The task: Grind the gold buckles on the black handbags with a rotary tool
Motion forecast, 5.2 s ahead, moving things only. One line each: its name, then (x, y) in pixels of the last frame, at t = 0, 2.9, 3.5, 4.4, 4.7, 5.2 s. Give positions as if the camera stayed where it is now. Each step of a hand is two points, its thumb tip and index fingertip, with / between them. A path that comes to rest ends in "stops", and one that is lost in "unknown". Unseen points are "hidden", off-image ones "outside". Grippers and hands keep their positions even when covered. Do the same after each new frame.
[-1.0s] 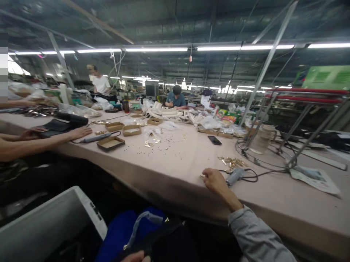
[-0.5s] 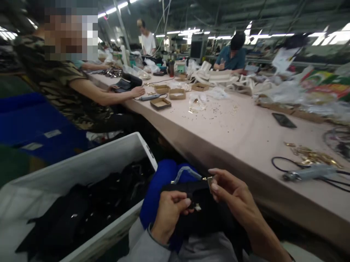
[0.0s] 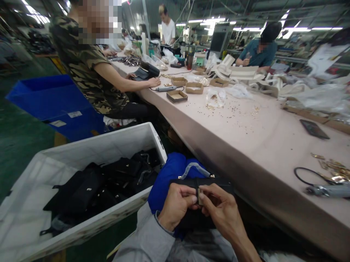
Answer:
black handbag: (200, 207) hidden (210, 206) (205, 202) stops
gold buckle: (199, 196) (207, 196) (204, 173) (202, 171) stops
right hand: (200, 195)/(199, 190) (210, 197)/(206, 195) (207, 170)/(206, 177) (204, 170)/(202, 174) stops

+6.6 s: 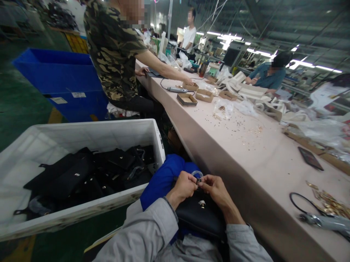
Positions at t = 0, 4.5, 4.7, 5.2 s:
black handbag: (201, 212) (190, 193) (184, 213) (184, 212)
gold buckle: (199, 181) (203, 163) (195, 179) (188, 184)
left hand: (197, 188)/(197, 185) (189, 171)/(185, 175) (190, 182)/(185, 183) (188, 183)/(188, 185)
right hand: (199, 183)/(201, 185) (204, 167)/(202, 162) (196, 178)/(194, 176) (190, 180)/(188, 178)

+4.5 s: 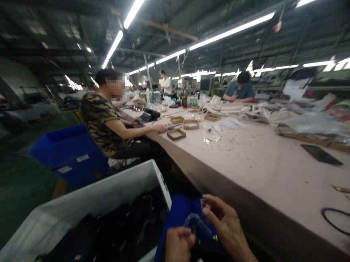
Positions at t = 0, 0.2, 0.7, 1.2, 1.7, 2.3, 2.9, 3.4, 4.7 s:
black handbag: (203, 253) outside outside outside outside outside outside stops
gold buckle: (203, 205) (201, 230) (197, 239) (194, 239) (194, 232) (198, 230) (200, 231) (204, 230) (202, 235)
left hand: (194, 218)/(192, 224) (199, 234)/(195, 237) (197, 237)/(199, 240) (194, 237)/(201, 240) (194, 238)/(202, 241) (197, 243)/(198, 230) (198, 248)/(201, 233) (198, 248)/(199, 228) (199, 241)/(205, 248)
right hand: (204, 210)/(203, 204) (202, 229)/(201, 224) (196, 233)/(196, 230) (192, 232)/(192, 231) (195, 229)/(194, 228) (200, 229)/(197, 229) (206, 236)/(200, 231) stops

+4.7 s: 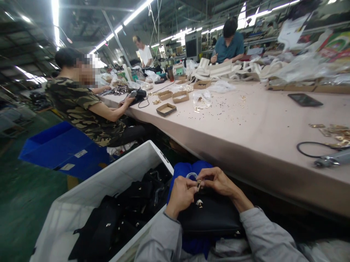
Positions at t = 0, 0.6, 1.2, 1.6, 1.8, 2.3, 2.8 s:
left hand: (197, 190)/(202, 193) (200, 191)/(199, 191) (199, 189)/(199, 190) (199, 190)/(198, 189) (199, 189)/(198, 189) (200, 188)/(198, 187) (198, 188)/(196, 186)

